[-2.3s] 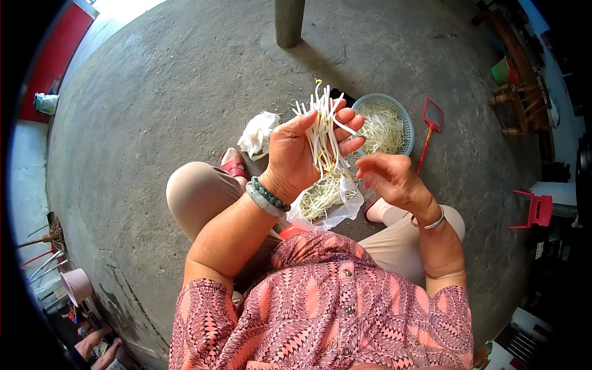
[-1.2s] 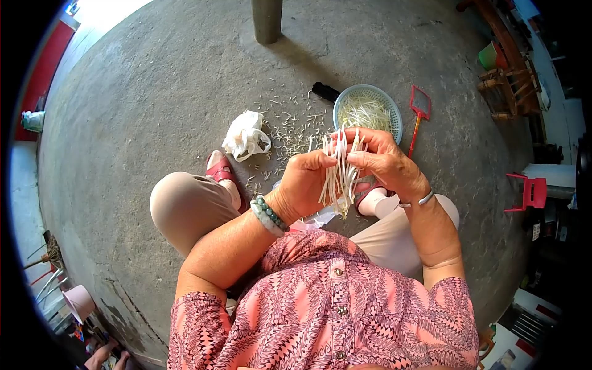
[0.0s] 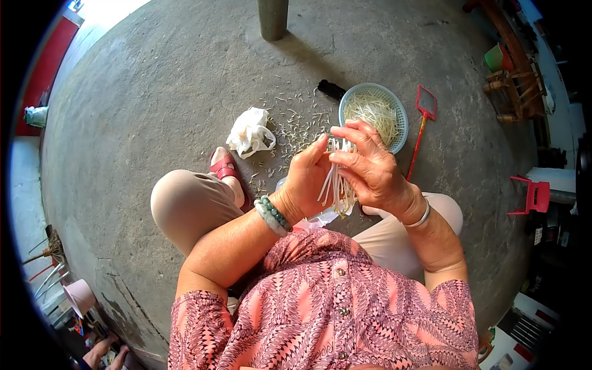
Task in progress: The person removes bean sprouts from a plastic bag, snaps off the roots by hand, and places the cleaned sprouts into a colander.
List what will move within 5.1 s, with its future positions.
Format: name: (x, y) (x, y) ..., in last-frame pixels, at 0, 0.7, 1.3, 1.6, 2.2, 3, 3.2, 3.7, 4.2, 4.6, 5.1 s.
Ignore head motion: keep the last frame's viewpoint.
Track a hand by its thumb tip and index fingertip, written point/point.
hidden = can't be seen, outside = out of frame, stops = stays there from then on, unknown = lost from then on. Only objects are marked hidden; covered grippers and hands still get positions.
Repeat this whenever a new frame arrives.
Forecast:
bunch of bean sprouts: (339, 174) (345, 175) (342, 173) (336, 162) hidden hidden hidden hidden hidden hidden hidden
translucent plastic bag of sprouts: (322, 215) (322, 215) (322, 215) (322, 215) (322, 215) (317, 198) (321, 196) (324, 190) (323, 185) (322, 182) (324, 175)
left hand: (320, 134)/(359, 142) (348, 155)/(364, 159) (344, 153)/(363, 155) (339, 143)/(352, 145) (394, 118)/(379, 116) (288, 210)/(283, 207) (287, 204)/(284, 202) (279, 185)/(277, 182) (304, 156)/(303, 155) (305, 156)/(303, 154) (342, 125)/(343, 134)
right hand: (343, 169)/(338, 157) (366, 156)/(366, 152) (404, 138)/(400, 142) (374, 217)/(368, 207) (382, 225)/(387, 207) (351, 205)/(346, 198) (355, 199)/(351, 194) (363, 196)/(362, 189) (347, 213)/(348, 210) (347, 207)/(349, 206) (348, 178)/(345, 179)

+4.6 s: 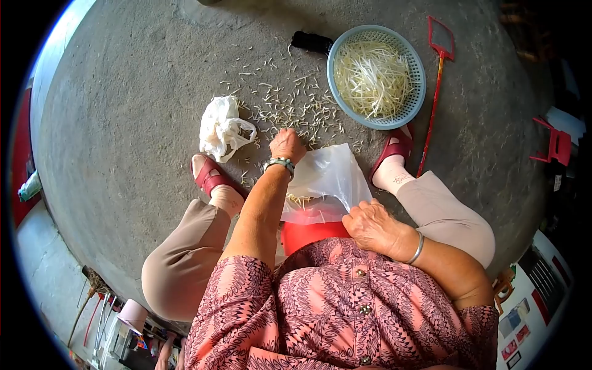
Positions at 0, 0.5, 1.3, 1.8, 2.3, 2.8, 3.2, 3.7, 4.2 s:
translucent plastic bag of sprouts: (321, 184) (318, 197) (295, 175) (297, 172) (291, 175) (288, 183) (291, 180) (292, 170) hidden
left hand: (296, 140)/(293, 137) (334, 117)/(337, 126) (268, 179)/(266, 176) (285, 169)/(283, 163) (292, 189)/(288, 189) (301, 184)/(295, 155) (290, 166)/(289, 161) (300, 164)/(294, 161) (307, 163)/(300, 159)
right hand: (355, 226)/(357, 223) (352, 197)/(349, 196) (357, 187)/(349, 187) (348, 183)/(342, 183) (343, 182)/(339, 182) (339, 185)/(330, 184) (350, 174)/(339, 169) (348, 173)/(337, 166) unknown

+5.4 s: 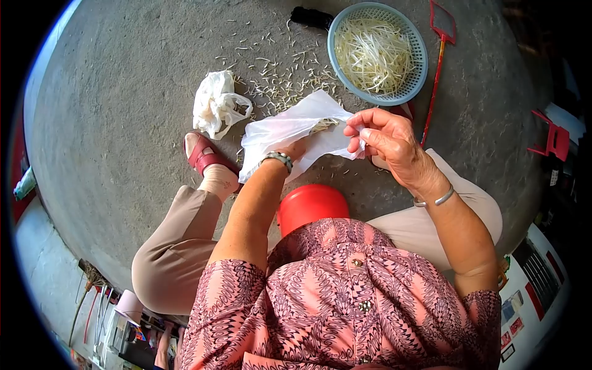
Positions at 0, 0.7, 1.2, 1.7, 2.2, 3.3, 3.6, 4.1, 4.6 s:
translucent plastic bag of sprouts: (301, 132) (295, 143) (280, 173) (309, 199) (333, 208) outside stops
bunch of bean sprouts: hidden hidden hidden hidden (317, 157) (225, 234) (222, 229) (231, 218) (219, 215)
left hand: (305, 141)/(301, 137) (301, 140)/(296, 134) (292, 138)/(291, 133) (297, 149)/(297, 144) (305, 170)/(295, 167) (192, 187)/(256, 181) (187, 186)/(246, 173) (195, 182)/(248, 165) (179, 175)/(226, 158)
right hand: (363, 129)/(350, 126) (354, 117)/(340, 117) (331, 116)/(323, 113) (341, 137)/(333, 134) (360, 147)/(354, 149) (349, 250)/(310, 244) (336, 254)/(324, 254) (350, 252)/(337, 251) (340, 272)/(333, 272)

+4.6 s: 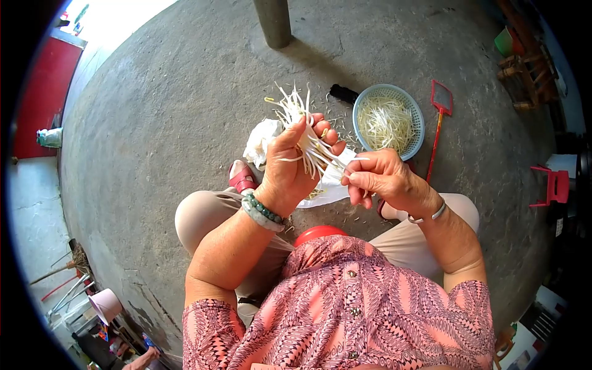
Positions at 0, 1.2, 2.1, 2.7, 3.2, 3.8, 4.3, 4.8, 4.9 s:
bunch of bean sprouts: (305, 139) (331, 159) (331, 162) (321, 163) (315, 158) (314, 160) stops
left hand: (299, 116)/(318, 115) (338, 145)/(349, 152) (346, 161)/(353, 161) (336, 160)/(341, 168) (331, 159)/(329, 173) (329, 157)/(334, 159) (324, 162)/(337, 168) (323, 159)/(334, 162) (322, 157)/(333, 161)
right hand: (353, 173)/(348, 187) (351, 164)/(354, 159) (378, 141)/(371, 139) (360, 156)/(360, 154) (336, 156)/(336, 149) (355, 127)/(345, 120) (347, 125)/(342, 127) (364, 145)/(352, 137) (360, 142)/(351, 131)

